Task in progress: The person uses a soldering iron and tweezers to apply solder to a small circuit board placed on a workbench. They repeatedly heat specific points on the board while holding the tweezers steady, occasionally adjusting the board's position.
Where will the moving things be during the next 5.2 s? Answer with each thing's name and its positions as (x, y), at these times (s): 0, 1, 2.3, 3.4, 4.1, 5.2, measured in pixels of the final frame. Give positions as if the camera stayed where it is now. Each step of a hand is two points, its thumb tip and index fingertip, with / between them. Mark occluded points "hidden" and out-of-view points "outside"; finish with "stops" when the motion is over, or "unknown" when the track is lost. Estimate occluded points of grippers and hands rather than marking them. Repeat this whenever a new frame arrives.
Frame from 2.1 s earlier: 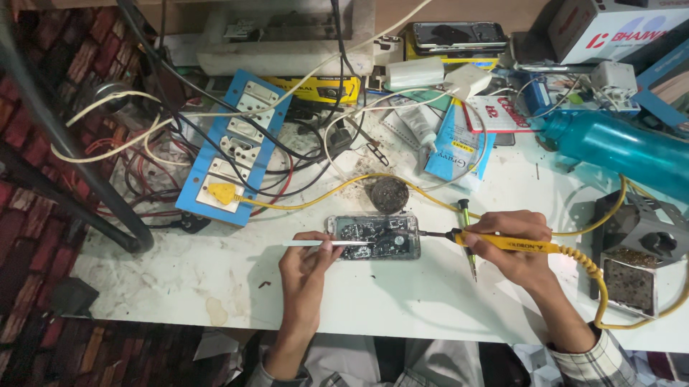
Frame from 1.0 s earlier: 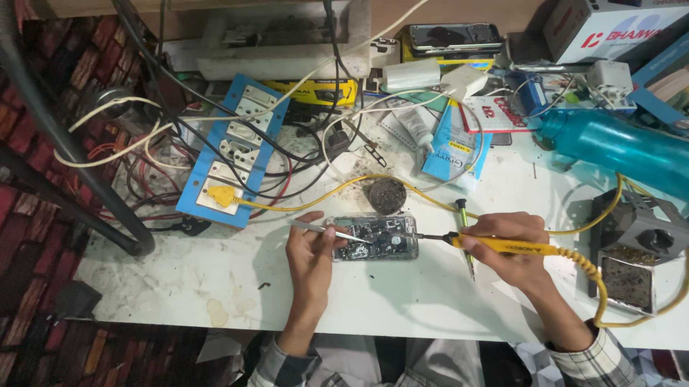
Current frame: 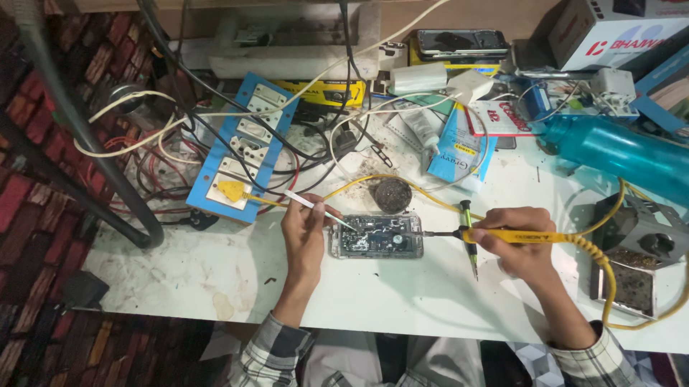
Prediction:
yellow soldering iron: (508, 236) (540, 233) (534, 235) (521, 222) (524, 224) (526, 228)
metal tweezers: (321, 211) (351, 200) (339, 205) (357, 218) stops
opened smartphone chassis: (376, 236) (398, 249) (400, 258) stops
small dark circuit board: (371, 227) (389, 225) (385, 226) (397, 241) stops
left hand: (321, 201)/(322, 199) (351, 192)/(353, 188) (341, 198)/(342, 197) (361, 215)/(363, 213) stops
right hand: (476, 232)/(477, 230) (520, 240)/(516, 234) (514, 240)/(511, 234) (493, 226)/(487, 217) (499, 225)/(496, 220) (499, 228)/(498, 223)

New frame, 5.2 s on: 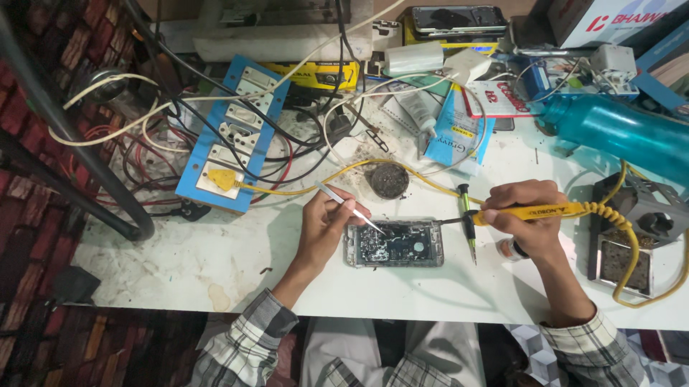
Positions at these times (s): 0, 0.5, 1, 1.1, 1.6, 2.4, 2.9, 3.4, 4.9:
metal tweezers: (350, 207) (352, 208) (352, 208) (352, 208) (351, 208) (341, 204) stops
left hand: (351, 200)/(353, 199) (352, 200)/(351, 198) (351, 199)/(350, 197) (351, 198)/(349, 196) (348, 201)/(346, 193) (340, 196)/(338, 192) stops
right hand: (491, 213)/(491, 208) (484, 211)/(484, 205) (474, 217)/(470, 211) (475, 218)/(471, 211) (482, 222)/(475, 213) (498, 220)/(491, 209) (489, 216)/(484, 208) (484, 219)/(478, 212) (479, 214)/(480, 216)

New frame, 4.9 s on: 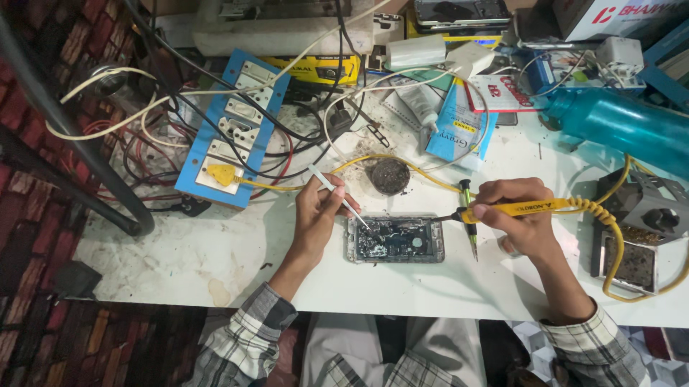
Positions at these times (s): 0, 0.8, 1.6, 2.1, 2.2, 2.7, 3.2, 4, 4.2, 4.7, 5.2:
yellow soldering iron: (507, 210) (498, 216) (495, 218) (490, 222) (491, 223) (495, 220) (497, 216) (513, 204) (505, 208) (504, 208) (500, 213)
right hand: (479, 210)/(481, 211) (467, 211)/(466, 212) (464, 215)/(464, 212) (458, 227)/(461, 220) (459, 224)/(462, 220) (466, 217)/(467, 218) (468, 211)/(468, 211) (483, 198)/(484, 198) (473, 204)/(476, 205) (469, 202)/(471, 206) (465, 207)/(469, 212)

